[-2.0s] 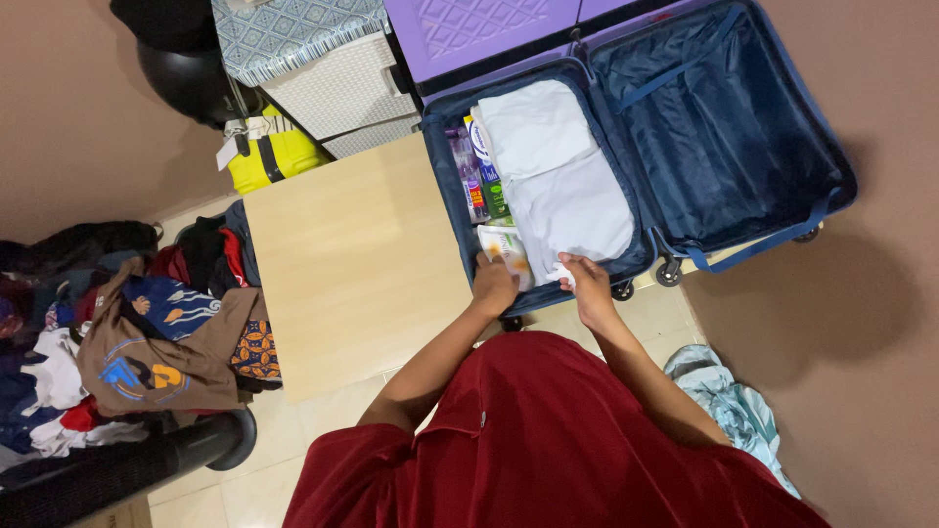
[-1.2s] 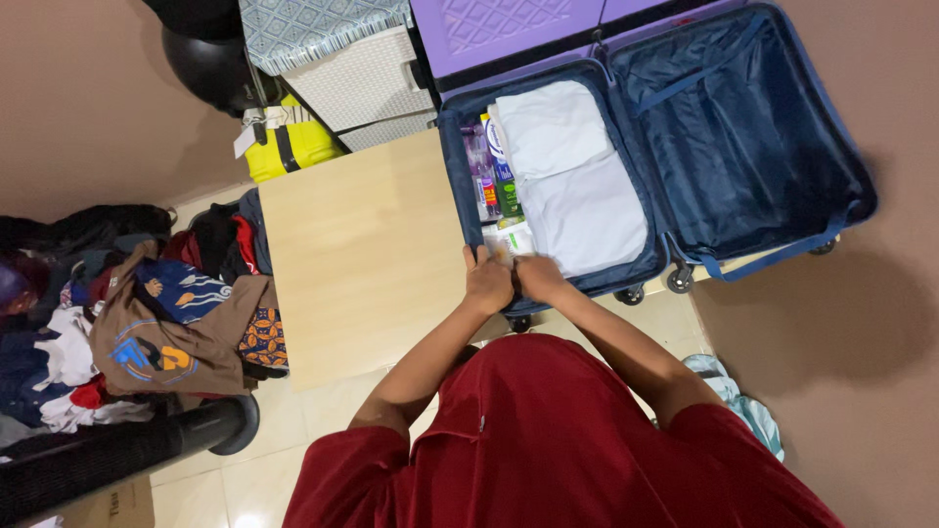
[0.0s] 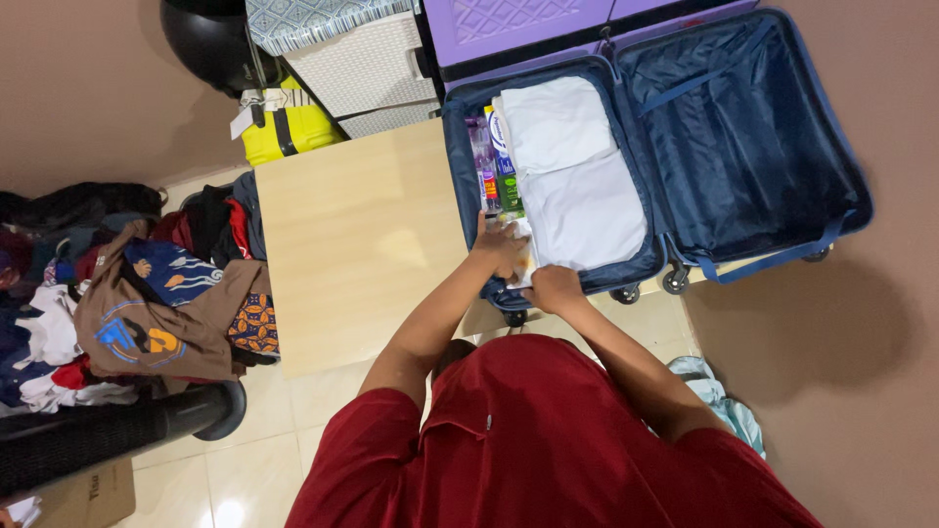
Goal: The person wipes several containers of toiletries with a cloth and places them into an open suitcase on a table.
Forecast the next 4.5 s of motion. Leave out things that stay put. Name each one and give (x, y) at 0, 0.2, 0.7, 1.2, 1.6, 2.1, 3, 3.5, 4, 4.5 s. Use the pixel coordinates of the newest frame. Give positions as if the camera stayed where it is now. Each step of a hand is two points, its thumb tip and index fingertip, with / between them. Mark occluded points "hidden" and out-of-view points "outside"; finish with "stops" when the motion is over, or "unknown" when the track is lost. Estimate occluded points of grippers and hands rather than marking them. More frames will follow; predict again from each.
white and orange toiletry pack: (518, 252) (520, 256) (518, 245) (510, 234) (509, 245) stops
red and pink Kispray pouch: hidden hidden hidden hidden outside outside outside outside (346, 69) (267, 212)
small white wiping tissue: hidden hidden (539, 271) (529, 249) (477, 256) (471, 276) (500, 260) (478, 241) (444, 181) (424, 243)
left hand: (512, 287)/(528, 237) (509, 284)/(531, 241) (509, 292)/(534, 251) (514, 282)/(522, 239) (429, 190)/(419, 158) (376, 33)/(344, 18) outside outside (367, 144)/(370, 156) (336, 208)/(381, 203)
right hand: (524, 296)/(539, 292) (537, 294)/(541, 290) (535, 281)/(537, 281) (510, 255)/(512, 253) (470, 244)/(473, 248) (469, 261)/(467, 267) (501, 244)/(495, 251) (478, 226)/(475, 233) (443, 156)/(433, 147) (407, 236)/(404, 238)

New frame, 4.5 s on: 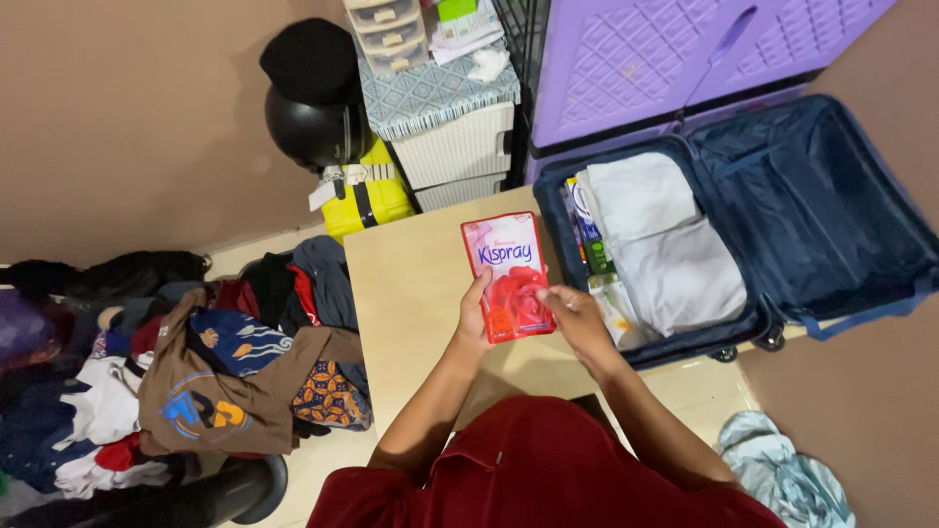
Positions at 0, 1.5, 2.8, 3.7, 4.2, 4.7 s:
red and pink Kispray pouch: (508, 277) (453, 303) (468, 298) (484, 325) (455, 293) (512, 303)
small white wiping tissue: (558, 299) (472, 326) (462, 326) (505, 238) (470, 296) (496, 288)
left hand: (486, 268)/(524, 262) (435, 282)/(484, 268) (441, 282)/(491, 266) (449, 293)/(518, 284) (451, 280)/(487, 256) (529, 316)/(506, 263)
right hand: (542, 293)/(534, 295) (484, 343)/(464, 310) (469, 347)/(455, 301) (509, 253)/(507, 220) (478, 310)/(470, 275) (541, 260)/(502, 255)

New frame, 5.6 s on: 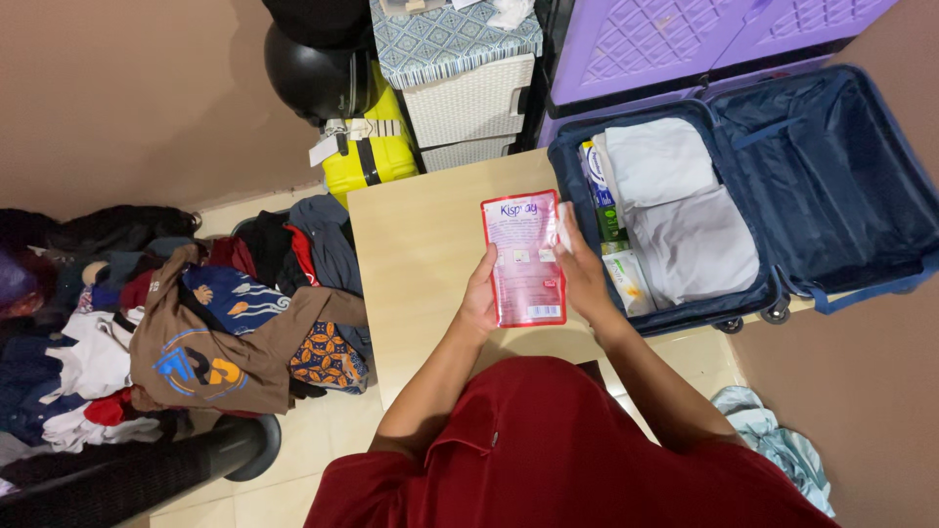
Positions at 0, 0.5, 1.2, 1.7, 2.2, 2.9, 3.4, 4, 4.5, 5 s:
red and pink Kispray pouch: (524, 260) (531, 265) (512, 238) (561, 255) (624, 220) (600, 189) (603, 182) (609, 178) (599, 181) (601, 184)
small white wiping tissue: (562, 232) (532, 273) (499, 295) (566, 231) (632, 249) (699, 267) (722, 264) stops
left hand: (492, 244)/(536, 244) (487, 244)/(536, 239) (463, 227)/(518, 222) (523, 228)/(565, 223) (585, 200)/(627, 193) (597, 189)/(586, 173) (599, 169)/(591, 159) (615, 188)/(590, 161) (617, 197)/(594, 166) (618, 206)/(596, 173)
right hand: (559, 246)/(559, 213) (532, 277)/(529, 232) (501, 323)/(489, 275) (567, 230)/(569, 186) (647, 247)/(648, 202) (705, 254)/(686, 248) (731, 252)/(713, 245) stops

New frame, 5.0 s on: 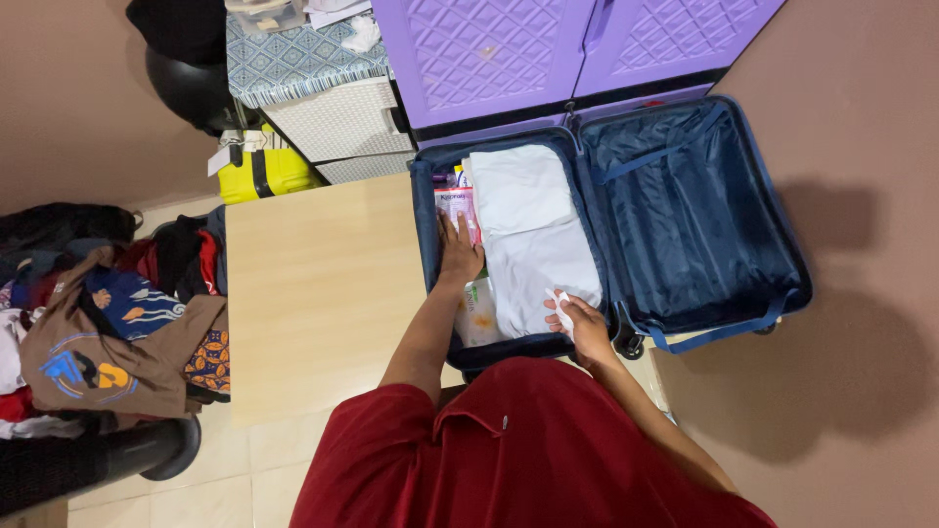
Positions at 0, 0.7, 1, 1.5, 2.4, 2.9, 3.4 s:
small white wiping tissue: (563, 311) (548, 308) (533, 305) (471, 265) (345, 53) (359, 47) (359, 47)
left hand: (481, 243)/(456, 209) (481, 243)/(455, 214) (492, 264)/(468, 230) (415, 304)/(403, 276) (284, 353)/(267, 328) (275, 341)/(260, 316) (319, 316)/(319, 289)
right hand: (564, 303)/(554, 293) (548, 302)/(538, 292) (530, 297)/(523, 287) (471, 258)/(477, 284) (338, 58)/(334, 47) (314, 142)/(320, 111) (339, 292)/(317, 300)

